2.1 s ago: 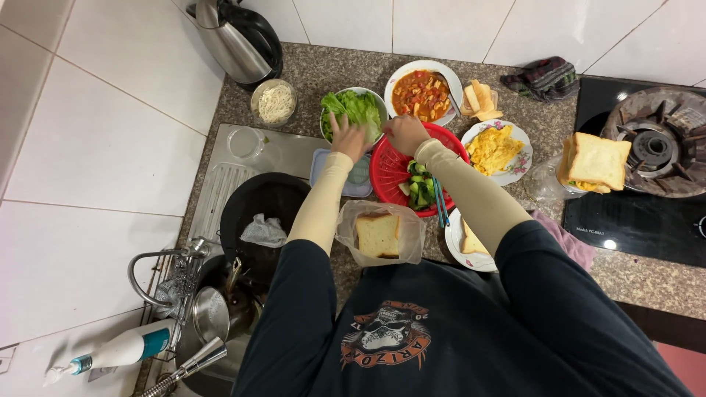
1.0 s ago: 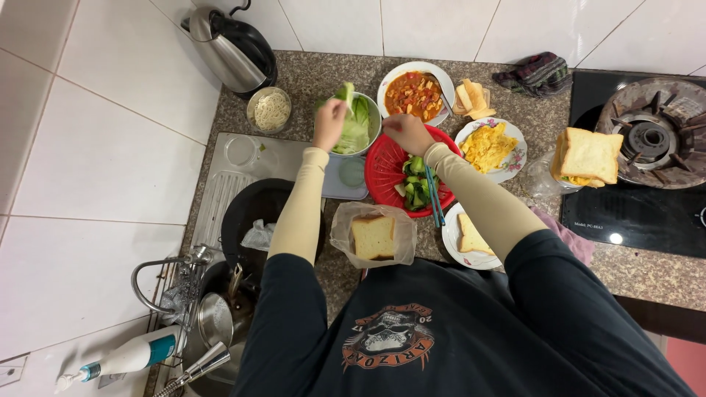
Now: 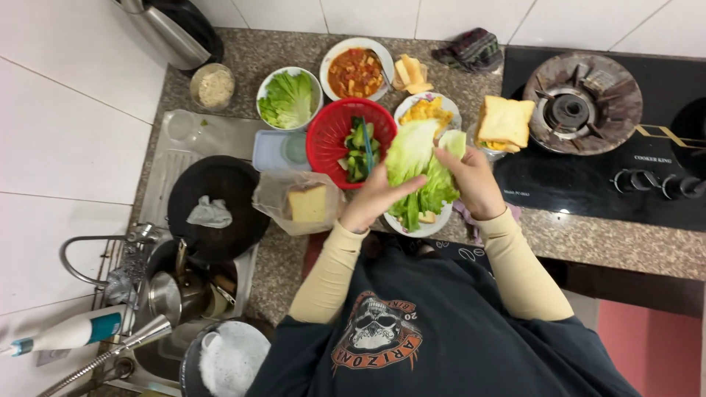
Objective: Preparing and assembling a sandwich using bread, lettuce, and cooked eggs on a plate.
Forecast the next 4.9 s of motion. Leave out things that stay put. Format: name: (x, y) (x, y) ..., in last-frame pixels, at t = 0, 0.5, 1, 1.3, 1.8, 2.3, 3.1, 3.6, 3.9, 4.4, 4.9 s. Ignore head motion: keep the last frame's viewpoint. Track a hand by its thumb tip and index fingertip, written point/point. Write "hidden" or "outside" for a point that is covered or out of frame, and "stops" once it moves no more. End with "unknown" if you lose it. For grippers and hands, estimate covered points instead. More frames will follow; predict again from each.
large green lettuce leaf: (422, 171) (433, 199) (436, 199) (438, 193) (435, 211) (437, 191) (423, 210) (423, 208) (426, 196) (423, 202) (430, 192)
left hand: (423, 179)/(419, 151) (422, 191)/(425, 176) (431, 203)/(431, 185) (421, 192)/(431, 184) (397, 169)/(424, 183) (436, 201)/(438, 182) (398, 185)/(413, 185) (423, 203)/(424, 185) (421, 195)/(426, 175) (422, 197)/(423, 183) (413, 189)/(412, 163)
right hand: (440, 152)/(432, 147) (449, 189)/(446, 173) (443, 181)/(437, 173) (445, 176)/(443, 166) (460, 198)/(439, 198) (441, 184)/(440, 170) (449, 205)/(426, 189) (450, 200)/(420, 188) (466, 180)/(447, 139) (423, 193)/(436, 185) (435, 182)/(442, 182)

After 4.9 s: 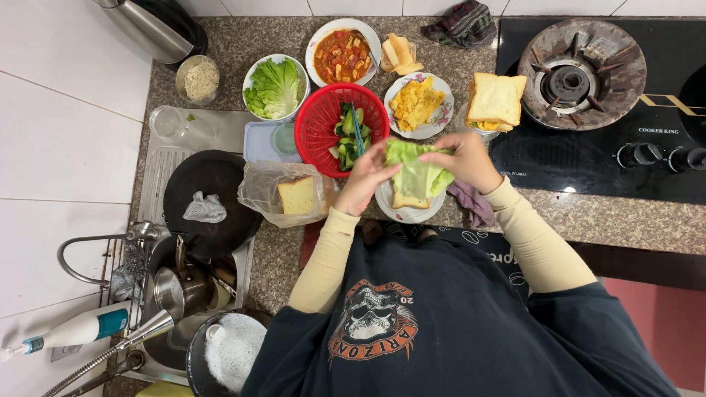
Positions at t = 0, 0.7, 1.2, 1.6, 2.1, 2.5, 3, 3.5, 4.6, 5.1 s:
large green lettuce leaf: (417, 170) (386, 161) (380, 160) (376, 170) (376, 169) (378, 170) (379, 170) (379, 171) stops
left hand: (400, 167)/(399, 141) (396, 186)/(394, 161) (383, 172)/(385, 158) (373, 175)/(372, 162) (373, 175)/(373, 161) (375, 176)/(376, 162) (376, 174)/(377, 160) (376, 176)/(377, 161) stops
right hand: (422, 159)/(430, 158) (405, 186)/(394, 170) (388, 190)/(389, 157) (435, 120)/(431, 118) (436, 108)/(440, 107) (435, 106)/(437, 103) (430, 100)/(429, 102) (430, 94)/(432, 96) (428, 102)/(426, 95) (425, 100)/(417, 87)

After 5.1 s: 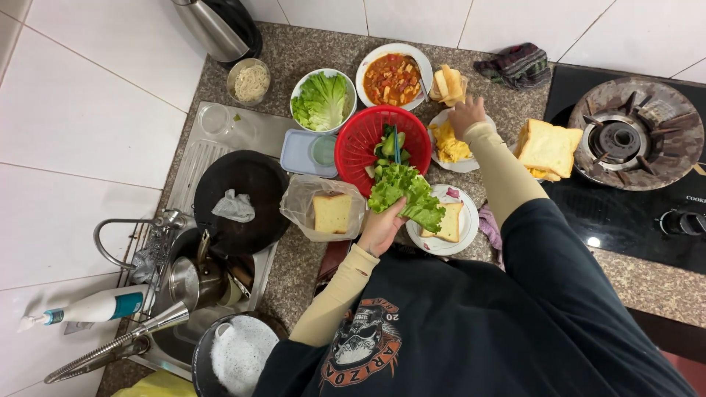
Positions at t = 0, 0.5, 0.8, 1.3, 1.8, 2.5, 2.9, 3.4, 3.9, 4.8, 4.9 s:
large green lettuce leaf: (405, 195) (406, 195) (403, 195) (404, 195) (401, 193) (393, 186) (391, 186) (394, 188) stops
yellow omelette piece: (450, 140) (451, 139) (452, 139) (454, 139) (453, 140) (455, 123) (442, 136) (448, 131) stops
left hand: (401, 199)/(404, 184) (402, 200)/(405, 186) (401, 200)/(402, 185) (400, 199)/(403, 186) (398, 198)/(401, 184) (388, 191)/(389, 177) (386, 192)/(384, 177) (390, 194)/(391, 181) stops
right hand: (460, 130)/(453, 115) (462, 121)/(460, 120) (461, 122)/(457, 120) (464, 133)/(452, 115) (462, 136)/(456, 119) (456, 110)/(463, 102) (464, 116)/(465, 115) (442, 149)/(444, 148) (464, 132)/(468, 127) (449, 137)/(465, 130) (447, 138)/(459, 132)

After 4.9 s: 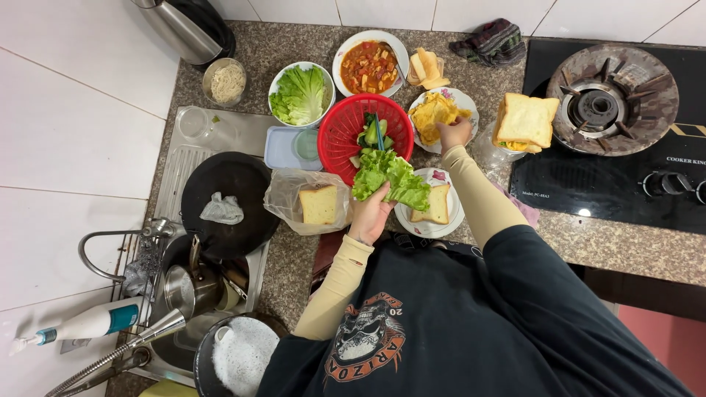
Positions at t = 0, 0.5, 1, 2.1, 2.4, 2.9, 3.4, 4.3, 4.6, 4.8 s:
large green lettuce leaf: (390, 179) (390, 178) (391, 177) (406, 154) (402, 160) (394, 151) (398, 148) (441, 162) (439, 169) (440, 174)
yellow omelette piece: (436, 115) (436, 116) (435, 120) (435, 143) (422, 146) (434, 144) (438, 152) (459, 148) (456, 153) (457, 157)
left hand: (386, 184)/(385, 171) (385, 185)/(383, 170) (386, 181)/(390, 171) (379, 156)/(420, 143) (374, 157)/(416, 141) (353, 159)/(415, 134) (401, 153)/(423, 138) (435, 171)/(435, 153) (434, 178)/(432, 154) (433, 184)/(430, 157)
right hand: (437, 124)/(448, 117) (436, 114)/(450, 110) (441, 108)/(445, 102) (443, 140)/(442, 124) (437, 144)/(434, 127) (455, 143)/(452, 128) (459, 144)/(464, 126) (458, 156)/(453, 142) (457, 163)/(451, 149) (461, 164)/(457, 154)

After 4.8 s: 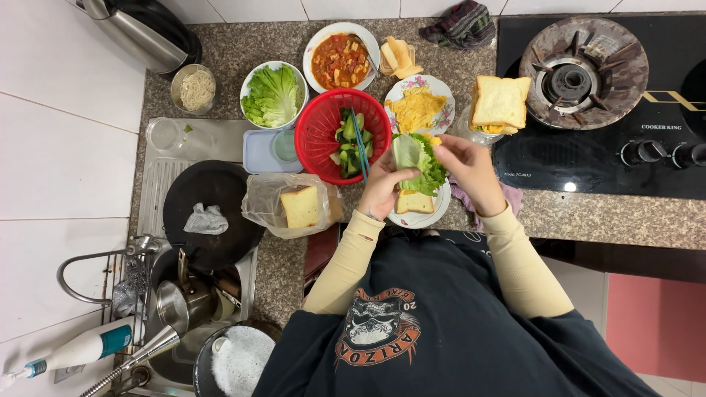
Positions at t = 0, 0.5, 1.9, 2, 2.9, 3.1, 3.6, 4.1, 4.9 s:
large green lettuce leaf: (419, 162) (420, 186) (416, 191) (415, 190) (410, 185) (417, 189) (415, 188) stops
yellow omelette piece: (435, 143) (437, 179) (431, 184) (430, 183) (420, 194) (427, 190) hidden hidden hidden
left hand: (413, 173)/(408, 146) (418, 191)/(418, 172) (410, 196)/(416, 176) (408, 195)/(418, 176) (412, 192)/(398, 169) (430, 212)/(406, 174) (419, 214)/(417, 182) (419, 214)/(419, 182) (410, 204)/(414, 181)
right hand: (439, 150)/(435, 140) (428, 184)/(424, 174) (423, 189)/(432, 176) (426, 189)/(434, 175) (423, 195)/(418, 186) (440, 186)/(436, 180) (432, 189)/(433, 188) (424, 202)/(414, 182) (418, 209)/(417, 181)

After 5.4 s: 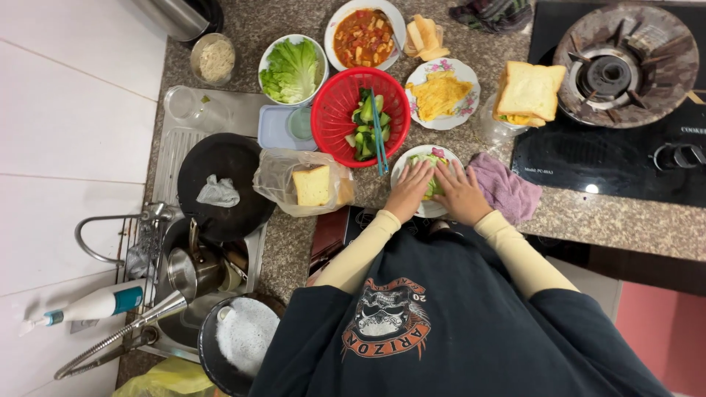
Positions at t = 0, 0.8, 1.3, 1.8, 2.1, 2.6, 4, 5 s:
large green lettuce leaf: (428, 175) (434, 168) (436, 178) (436, 197) hidden hidden hidden (451, 142)
pale white bread slice: (311, 185) (307, 177) (297, 192) (435, 171) (433, 176) (438, 178) (437, 178) (452, 168)
left hand: (425, 187)/(432, 167) (441, 190)/(441, 166) (444, 199)/(441, 168) (438, 187)/(430, 158) (435, 194)/(409, 151) (433, 187)/(432, 162) (433, 186)/(422, 156) (449, 171)/(439, 153)
right hand: (435, 194)/(435, 164) (313, 183)/(313, 176) (307, 186)/(299, 178) (451, 166)/(444, 161) (444, 171)/(443, 169) (442, 177)/(455, 166) (438, 192)/(447, 163) (457, 164)/(456, 158)

